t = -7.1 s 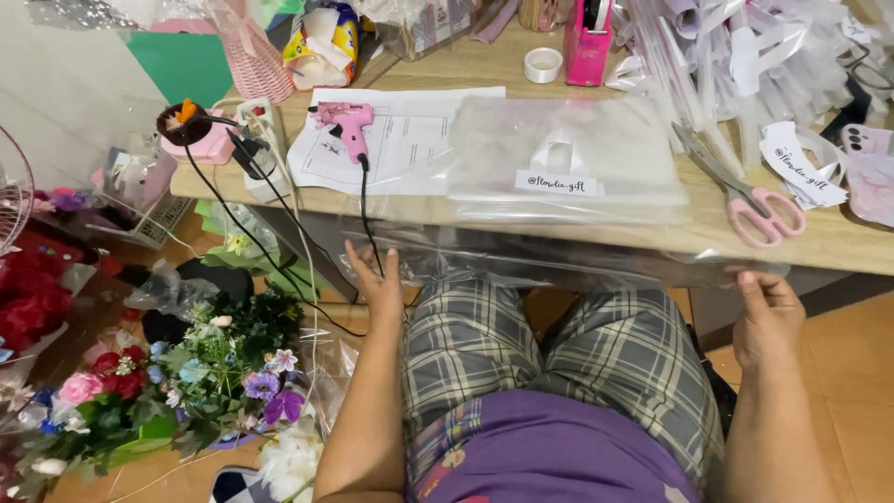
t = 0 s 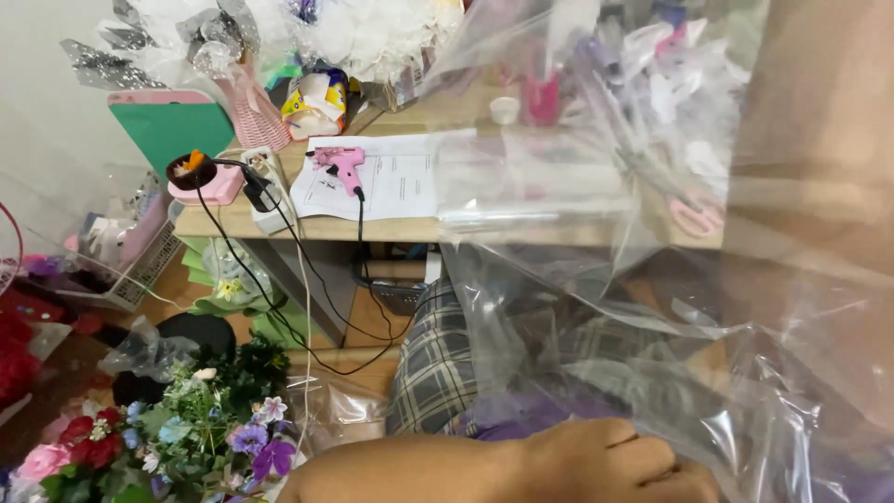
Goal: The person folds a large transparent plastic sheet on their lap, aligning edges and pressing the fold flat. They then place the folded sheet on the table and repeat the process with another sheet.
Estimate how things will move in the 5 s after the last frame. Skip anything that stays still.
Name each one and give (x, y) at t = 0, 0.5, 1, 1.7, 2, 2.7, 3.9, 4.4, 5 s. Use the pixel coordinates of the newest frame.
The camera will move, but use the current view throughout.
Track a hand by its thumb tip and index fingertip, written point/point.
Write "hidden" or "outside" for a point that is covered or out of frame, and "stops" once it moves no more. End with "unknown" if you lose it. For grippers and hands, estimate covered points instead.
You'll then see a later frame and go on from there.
large transparent plastic bag with label: (629, 265) (603, 218) (565, 249) (560, 256) (569, 269) (589, 279) (583, 282) stops
left hand: (665, 465)/(660, 494) (628, 338)/(678, 319) (661, 369)/(669, 322) (447, 317)/(435, 303) (449, 321)/(427, 294) (451, 377)/(471, 348) (472, 369)/(475, 363) (482, 386)/(487, 383) (474, 387)/(480, 359)

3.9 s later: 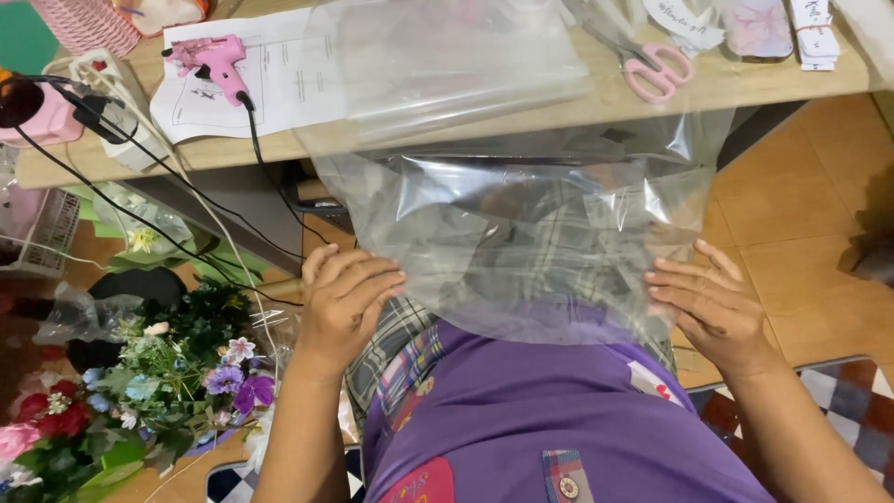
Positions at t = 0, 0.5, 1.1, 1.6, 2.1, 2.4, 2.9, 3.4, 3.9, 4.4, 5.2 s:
large transparent plastic bag with label: (517, 168) (523, 173) (524, 173) (528, 182) (527, 184) (535, 180) (530, 180) (531, 179) (533, 179) (530, 179) (525, 183)
left hand: (402, 287)/(404, 280) (417, 302)/(422, 298) (413, 303)/(415, 273) (406, 300)/(426, 288) (419, 283)/(418, 257) (444, 340)/(436, 274) (425, 298)/(427, 302) (425, 298)/(443, 282) (438, 310)/(447, 281) (438, 310)/(442, 311) (423, 296)/(449, 300)
right hand: (644, 310)/(651, 297) (660, 313)/(665, 298) (652, 307)/(652, 301) (656, 306)/(640, 293) (658, 311)/(656, 282) (660, 315)/(660, 277) (654, 321)/(652, 281) (648, 330)/(643, 299) (654, 327)/(650, 311) (652, 329)/(649, 322) (651, 312)/(629, 306)

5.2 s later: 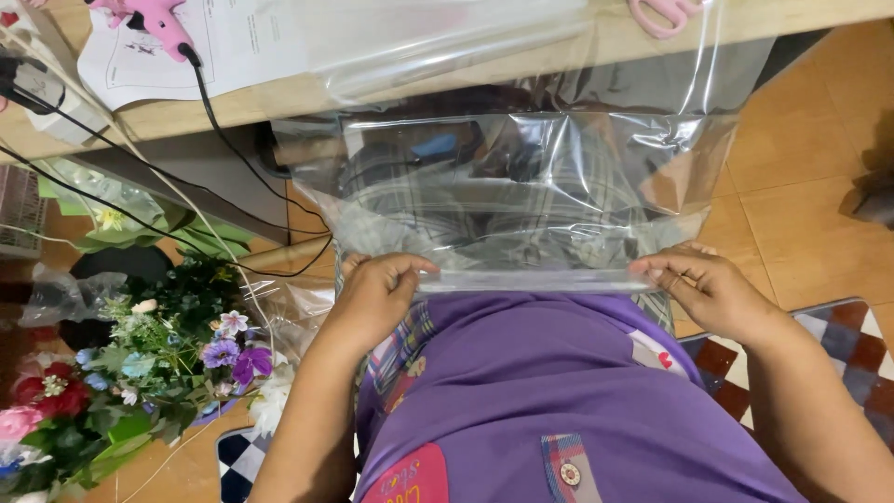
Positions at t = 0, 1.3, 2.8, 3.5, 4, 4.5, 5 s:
large transparent plastic bag with label: (517, 140) (521, 140) (526, 142) (525, 142) (533, 138) (546, 140) (540, 144)
left hand: (409, 272)/(437, 274) (409, 279)/(419, 269) (410, 256)/(374, 281) (397, 296)/(448, 282) (413, 278)/(440, 281) (445, 263)/(470, 242) (522, 271)/(495, 282)
right hand: (654, 276)/(630, 270) (662, 295)/(660, 287) (660, 265)/(697, 290) (666, 306)/(672, 237) (691, 299)/(683, 241) (687, 286)/(671, 255) (642, 312)/(634, 280)

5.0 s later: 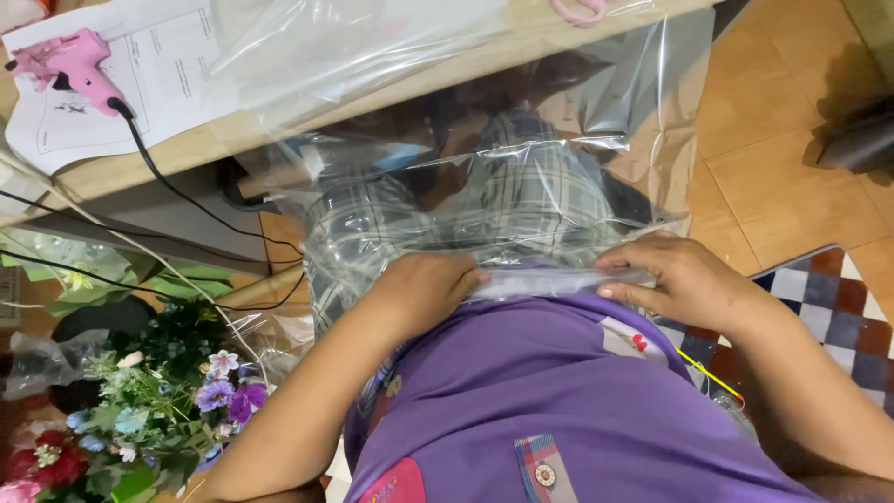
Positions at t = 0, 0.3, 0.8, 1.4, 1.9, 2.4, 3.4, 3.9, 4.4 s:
large transparent plastic bag with label: (482, 147) (491, 146) (486, 152) (491, 135) (478, 118) (483, 118) (498, 146) (486, 144) (489, 156)
left hand: (483, 275)/(459, 289) (482, 268)/(458, 290) (471, 303)/(452, 294) (461, 302)/(461, 267) (469, 283)/(436, 297) (456, 296)/(435, 291) (444, 312)/(420, 316) (451, 306)/(423, 317) (465, 313)/(438, 307)
right hand: (606, 297)/(596, 267) (581, 291)/(568, 259) (584, 305)/(577, 247) (586, 294)/(606, 267) (573, 285)/(589, 252) (589, 288)/(608, 230) (685, 282)/(674, 243) (601, 299)/(609, 250) (617, 309)/(622, 265)

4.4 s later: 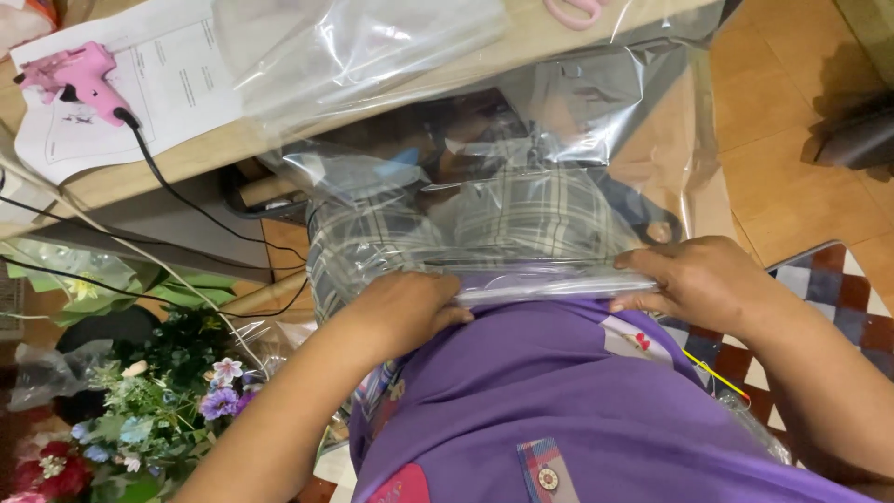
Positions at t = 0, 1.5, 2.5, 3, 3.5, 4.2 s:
large transparent plastic bag with label: (489, 161) (483, 166) (453, 227) (463, 240) (471, 249) (507, 281)
left hand: (469, 316)/(442, 310) (457, 332)/(450, 283) (441, 354)/(439, 379) (446, 371)/(435, 344) (462, 374)/(456, 365) (424, 276)/(437, 259)
right hand: (619, 309)/(623, 265) (607, 300)/(616, 271) (602, 317)/(627, 289) (598, 291)/(640, 298) (611, 314)/(603, 300) (694, 342)/(663, 329)

